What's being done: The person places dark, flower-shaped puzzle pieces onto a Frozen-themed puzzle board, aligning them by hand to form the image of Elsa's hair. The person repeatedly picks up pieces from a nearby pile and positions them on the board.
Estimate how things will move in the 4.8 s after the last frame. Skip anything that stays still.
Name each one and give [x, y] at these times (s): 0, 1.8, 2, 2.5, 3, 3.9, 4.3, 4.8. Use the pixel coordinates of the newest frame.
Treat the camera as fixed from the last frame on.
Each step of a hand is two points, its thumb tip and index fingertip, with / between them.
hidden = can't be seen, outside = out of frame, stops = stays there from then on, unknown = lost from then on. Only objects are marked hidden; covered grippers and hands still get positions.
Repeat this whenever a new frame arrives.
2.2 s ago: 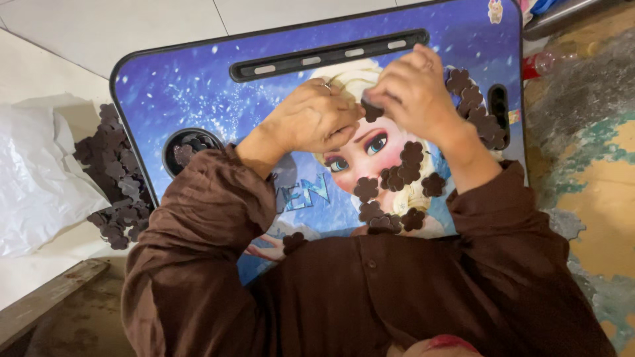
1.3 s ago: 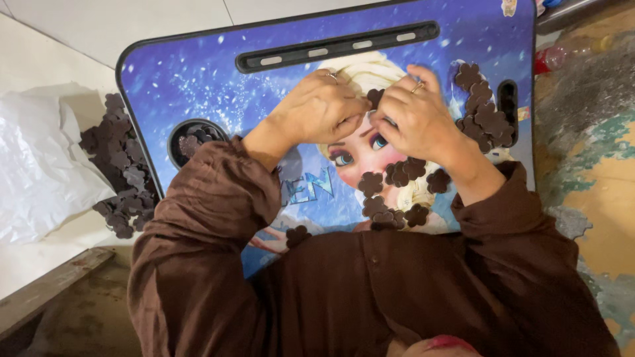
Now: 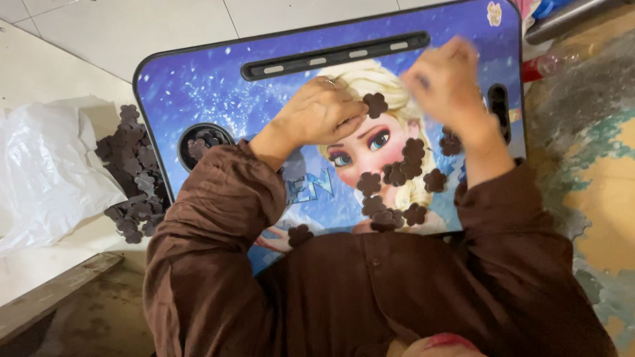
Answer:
dark brown flower-shaped piece: [414, 150] [414, 150] [414, 150] [414, 150] [413, 129] [393, 105] [391, 101] [387, 103]
left hand: [360, 119]/[357, 113] [303, 37]/[298, 12] [400, 130]/[419, 103] [404, 136]/[418, 112] [406, 123]/[412, 113] [394, 151]/[390, 114] [389, 155]/[388, 110] [388, 155]/[388, 108]
right hand: [403, 78]/[416, 84] [414, 67]/[420, 70] [416, 62]/[422, 65] [412, 57]/[422, 58] [417, 61]/[424, 61] [464, 32]/[471, 35] [398, 95]/[401, 92] [391, 96]/[394, 97]

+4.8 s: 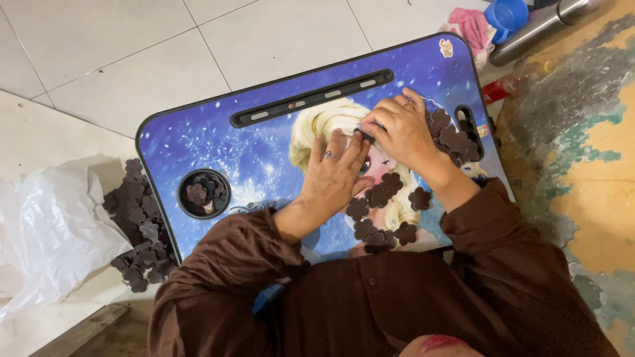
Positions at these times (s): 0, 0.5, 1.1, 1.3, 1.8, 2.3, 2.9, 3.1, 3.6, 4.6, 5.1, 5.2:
right hand: [367, 129]/[371, 129] [363, 130]/[367, 131] [361, 126]/[368, 127] [363, 127]/[370, 127] [361, 129]/[366, 129] [360, 126]/[367, 125] [361, 128]/[369, 128] [366, 116]/[374, 117] [372, 105]/[376, 108] [431, 66]/[435, 73] unknown

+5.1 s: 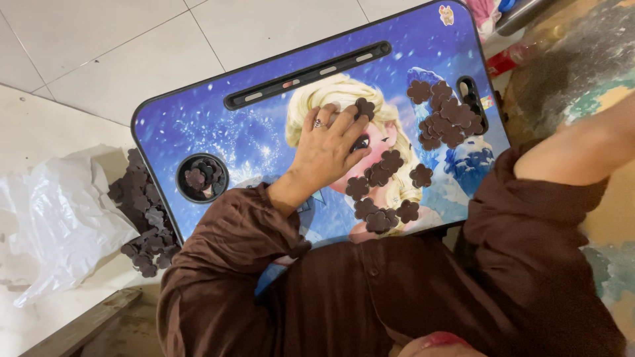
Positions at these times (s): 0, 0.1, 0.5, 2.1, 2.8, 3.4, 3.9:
left hand: [368, 152]/[364, 118] [368, 152]/[365, 118] [368, 152]/[366, 119] outside/[424, 356] [368, 344]/[385, 333] [356, 336]/[348, 323] [364, 328]/[380, 317]

